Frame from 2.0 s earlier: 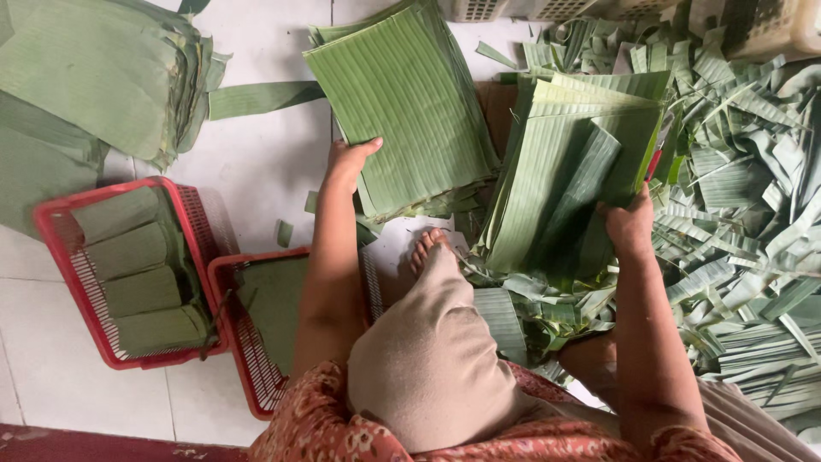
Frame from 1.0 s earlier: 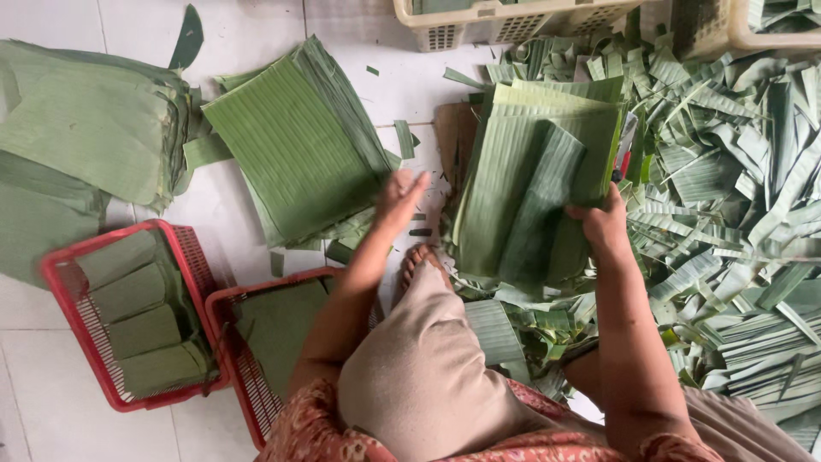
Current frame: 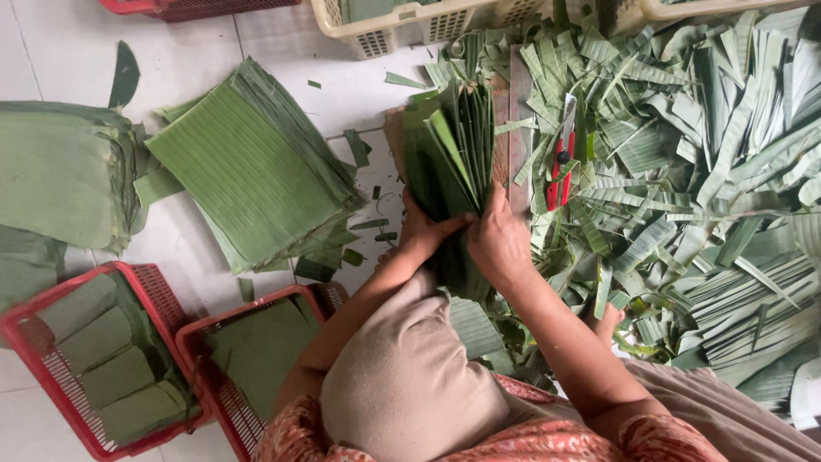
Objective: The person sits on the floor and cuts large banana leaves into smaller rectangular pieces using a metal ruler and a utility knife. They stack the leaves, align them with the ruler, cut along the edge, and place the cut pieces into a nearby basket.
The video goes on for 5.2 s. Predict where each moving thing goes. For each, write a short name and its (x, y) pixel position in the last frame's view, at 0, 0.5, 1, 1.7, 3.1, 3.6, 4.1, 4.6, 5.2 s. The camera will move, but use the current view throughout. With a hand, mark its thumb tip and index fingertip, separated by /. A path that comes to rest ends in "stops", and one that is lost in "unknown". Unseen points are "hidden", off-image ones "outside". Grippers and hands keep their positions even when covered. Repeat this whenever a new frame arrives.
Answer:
darker green banana leaf stack: (455, 180) (481, 188) (512, 173) (500, 138) (477, 162) (470, 156) (461, 161) (463, 157) (468, 168)
metal ruler: (518, 128) hidden hidden hidden (662, 109) (640, 202) stops
left hand: (461, 219)/(410, 184) (445, 213)/(440, 205) (442, 209)/(437, 167) (431, 206)/(421, 191) (424, 167)/(412, 145) (390, 120)/(359, 94) (401, 183)/(394, 164) (402, 185)/(384, 170) (385, 225)/(362, 206)
right hand: (475, 218)/(498, 184) (516, 208)/(538, 177) (495, 214)/(498, 190) (504, 215)/(518, 194) (636, 207)/(640, 202) (547, 128)/(558, 90) (490, 138)/(470, 82) (474, 139)/(454, 81) (695, 204)/(693, 202)

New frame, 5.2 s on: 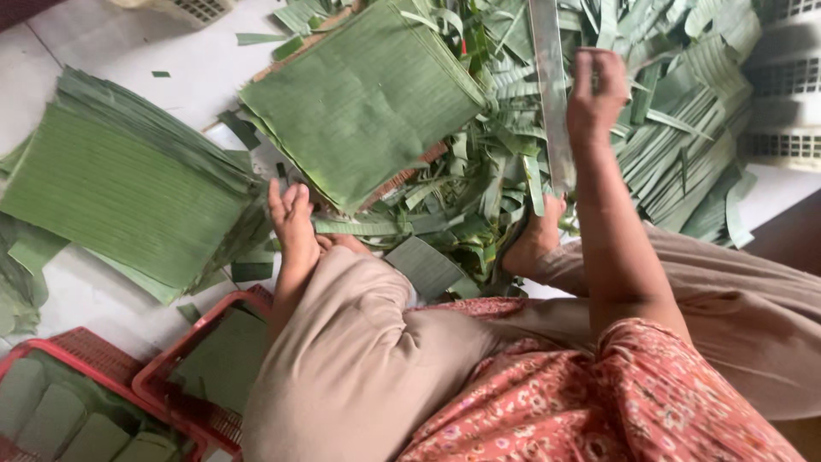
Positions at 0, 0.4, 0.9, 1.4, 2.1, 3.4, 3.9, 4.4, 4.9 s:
bright green banana leaf stack: (128, 186) (128, 186) (128, 186) (128, 186) (109, 189) (111, 197) stops
yellow printed card: hidden hidden hidden hidden (165, 147) (161, 66) (343, 183) (343, 119) (345, 118)
left hand: (302, 189)/(273, 179) (317, 188)/(300, 180) (200, 209)/(153, 212) (78, 223)/(98, 239) (106, 220)/(112, 224) (99, 216)/(38, 238) (314, 191)/(320, 183) (302, 160)/(303, 167) (299, 160)/(298, 164)
right hand: (583, 53)/(582, 53) (513, 118)/(509, 122) (474, 113)/(482, 107) (181, 165)/(188, 127) (150, 202)/(105, 161) outside (366, 185)/(366, 157) (356, 122)/(369, 100) (355, 120)/(372, 103)

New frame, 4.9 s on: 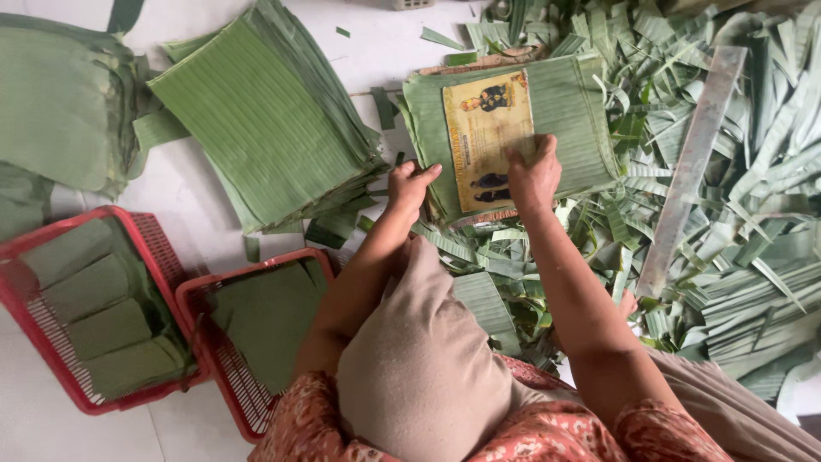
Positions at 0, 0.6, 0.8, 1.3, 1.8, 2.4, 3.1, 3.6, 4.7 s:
darker green banana leaf stack: (509, 137) (513, 129) (513, 130) (514, 137) (480, 143) (469, 140) (486, 140) stops
metal ruler: (690, 171) (690, 171) (690, 171) (690, 171) (690, 171) (690, 171) (735, 132) (558, 143) (578, 167)
yellow printed card: (491, 141) (497, 137) (498, 137) (496, 138) (506, 134) (340, 82) stops
red utility knife: (625, 145) (625, 145) (625, 145) (625, 145) (625, 145) (625, 145) (625, 145) (625, 145) (734, 182)
left hand: (442, 162)/(438, 164) (438, 158)/(431, 159) (438, 158)/(430, 158) (444, 159)/(434, 167) (422, 163)/(416, 163) (428, 173)/(391, 141) (524, 194)/(532, 117) (527, 184)/(526, 110) (525, 203)/(535, 110)
right hand: (510, 150)/(533, 141) (506, 148)/(530, 141) (505, 148)/(532, 141) (513, 144)/(539, 136) (528, 143)/(551, 134) (545, 119)/(568, 93) (695, 220)/(701, 221) (547, 215)/(547, 220) (716, 145)/(744, 146)

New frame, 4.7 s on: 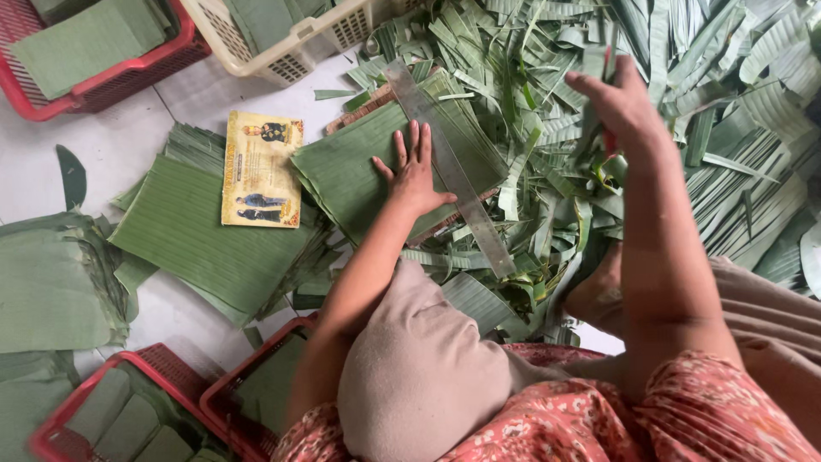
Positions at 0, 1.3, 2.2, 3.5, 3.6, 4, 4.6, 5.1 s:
red utility knife: (609, 109) (545, 105) (444, 115) (498, 207) (498, 207) (520, 245) (441, 107) (442, 106)
right hand: (578, 86)/(606, 74) (520, 115)/(532, 104) (443, 130)/(457, 128) (499, 224)/(511, 220) (500, 225)/(511, 220) (520, 261)/(532, 253) (436, 127)/(453, 120) (432, 120)/(453, 114)

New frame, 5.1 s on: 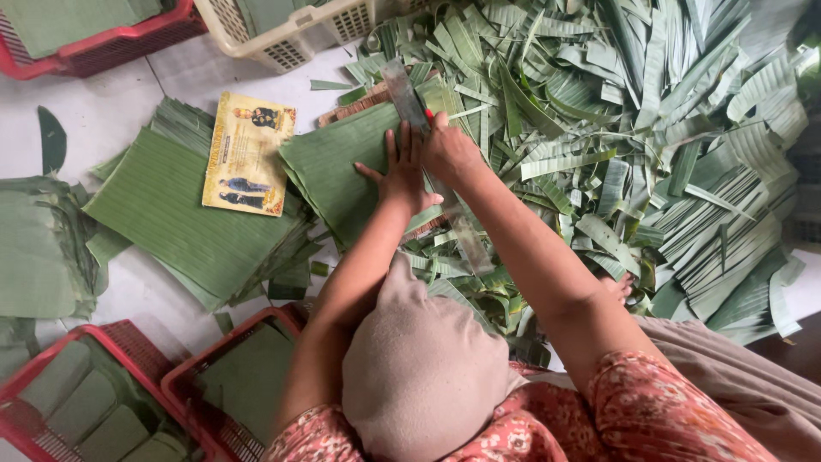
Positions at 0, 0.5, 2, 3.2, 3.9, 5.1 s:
red utility knife: (428, 115) (463, 186) (477, 220) (491, 251) (510, 303) (510, 303)
bundle of leaf offcut strips: hidden hidden (459, 138) (459, 138) (469, 147) (658, 158)
left hand: (440, 203)/(415, 130) (439, 204)/(414, 127) (439, 203)/(412, 126) (440, 203)/(411, 125) (441, 198)/(412, 122) (684, 119)/(664, 73)
right hand: (417, 128)/(439, 125) (463, 206)/(476, 202) (478, 239)/(489, 230) (491, 266)/(504, 260) (444, 140)/(431, 89) (715, 97)/outside

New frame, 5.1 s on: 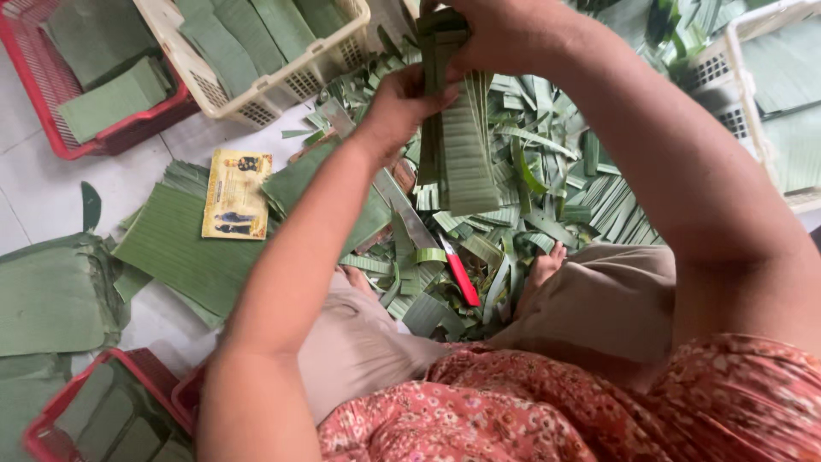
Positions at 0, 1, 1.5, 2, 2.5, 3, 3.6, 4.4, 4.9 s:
bundle of leaf offcut strips: (458, 122) (451, 136) (449, 142) (434, 177) (430, 186) (446, 199) (443, 204) (480, 224) (480, 224)
small bunch of wide leaf strips: hidden hidden (531, 62) (457, 127) (528, 110) (477, 161) (477, 170) (561, 136) (557, 137)
left hand: (454, 93)/(454, 72) (394, 113)/(423, 91) (399, 124)/(426, 104) (385, 133)/(431, 115) (384, 150)/(445, 128) (398, 161)/(438, 146) (387, 162)/(427, 150) (461, 237)/(461, 192) (451, 150)/(458, 150)
right hand: (453, 76)/(435, 21) (437, 111)/(441, 100) (535, 13)/outside (450, 103)/(463, 98) (531, 95)/(507, 73) (448, 185)/(470, 145) (481, 161)/(463, 141) (578, 116)/(558, 106) (573, 116)/(557, 106)

